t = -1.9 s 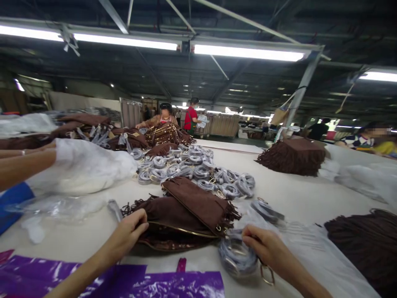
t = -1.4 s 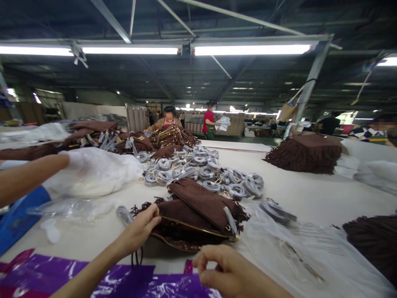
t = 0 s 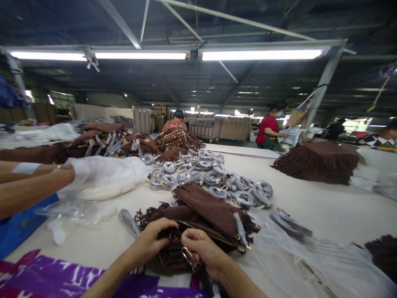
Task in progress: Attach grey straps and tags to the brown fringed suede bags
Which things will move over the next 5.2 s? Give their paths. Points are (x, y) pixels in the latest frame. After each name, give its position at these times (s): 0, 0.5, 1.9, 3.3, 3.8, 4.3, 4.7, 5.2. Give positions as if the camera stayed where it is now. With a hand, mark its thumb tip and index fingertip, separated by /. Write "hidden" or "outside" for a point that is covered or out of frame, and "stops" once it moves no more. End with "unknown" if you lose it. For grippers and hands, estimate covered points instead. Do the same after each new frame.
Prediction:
coiled grey strap: (216, 291) (217, 290) (237, 282) (233, 283) (236, 283) outside (230, 293) (225, 281)
left hand: (167, 242)/(179, 230) (170, 233)/(169, 234) (170, 240)/(176, 232) (176, 231)/(179, 233) (174, 231)/(179, 233) (191, 239)/(193, 248) (196, 256)/(200, 267) (194, 254)/(191, 263)
right hand: (181, 238)/(187, 244) (181, 238)/(187, 245) (185, 248)/(183, 255) (175, 246)/(168, 248) (178, 244)/(172, 249) (187, 235)/(187, 237) (197, 215)/(190, 211) (214, 222)/(208, 226)

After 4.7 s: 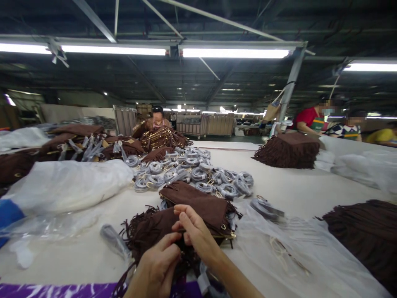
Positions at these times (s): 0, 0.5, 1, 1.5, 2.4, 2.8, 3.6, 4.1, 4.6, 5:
brown fringed suede bag: (167, 234) (170, 231) (166, 233) (164, 234) (169, 234) (172, 234) (175, 236) (170, 227) (164, 222) (159, 222)
coiled grey strap: (211, 283) (200, 270) (182, 275) (169, 260) (182, 270) (185, 274) (207, 294) (181, 251) (171, 244) (171, 244)
left hand: (179, 253)/(184, 264) (178, 252)/(176, 261) (181, 255)/(174, 264) (177, 251)/(177, 263) (178, 255)/(173, 271) (177, 257)/(171, 272) (164, 242)/(167, 247) (154, 249)/(166, 242) (127, 251)/(140, 247) (136, 251)/(153, 231)
right hand: (180, 213)/(174, 211) (196, 218)/(192, 222) (182, 231)/(180, 233) (182, 233)/(184, 239) (178, 249)/(180, 263) (181, 254)/(182, 268) outside (197, 243)/(191, 236) (192, 239)/(187, 239) (195, 250)/(188, 250)

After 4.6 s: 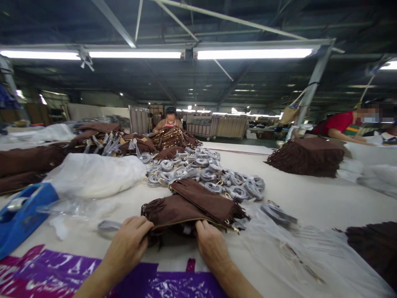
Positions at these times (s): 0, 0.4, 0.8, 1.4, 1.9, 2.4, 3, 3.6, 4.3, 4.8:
brown fringed suede bag: (175, 215) (171, 214) (179, 210) (183, 211) (191, 226) (189, 231) (199, 216) (193, 212) (203, 230) (201, 245)
coiled grey strap: (184, 229) (184, 229) (184, 229) (184, 229) hidden hidden (187, 210) (189, 227) (194, 253) (199, 267)
brown fringed suede bag: (206, 201) (206, 201) (206, 192) (211, 200) stops
left hand: (143, 235)/(154, 234) (150, 237)/(165, 222) (166, 223)/(170, 224) (163, 224)/(171, 209) (182, 252)/(197, 246) outside/(243, 292) (195, 216)/(197, 180) (166, 188)/(167, 197) (171, 189)/(165, 201) (179, 211)/(173, 223)
right hand: (200, 234)/(195, 234) (203, 243)/(197, 243) (236, 215)/(223, 201) (224, 237)/(224, 245) (236, 267)/(237, 281) (245, 284)/(248, 291) (220, 171)/(219, 168) (249, 190)/(249, 185) (297, 223)/(295, 218) (271, 238)/(267, 234)

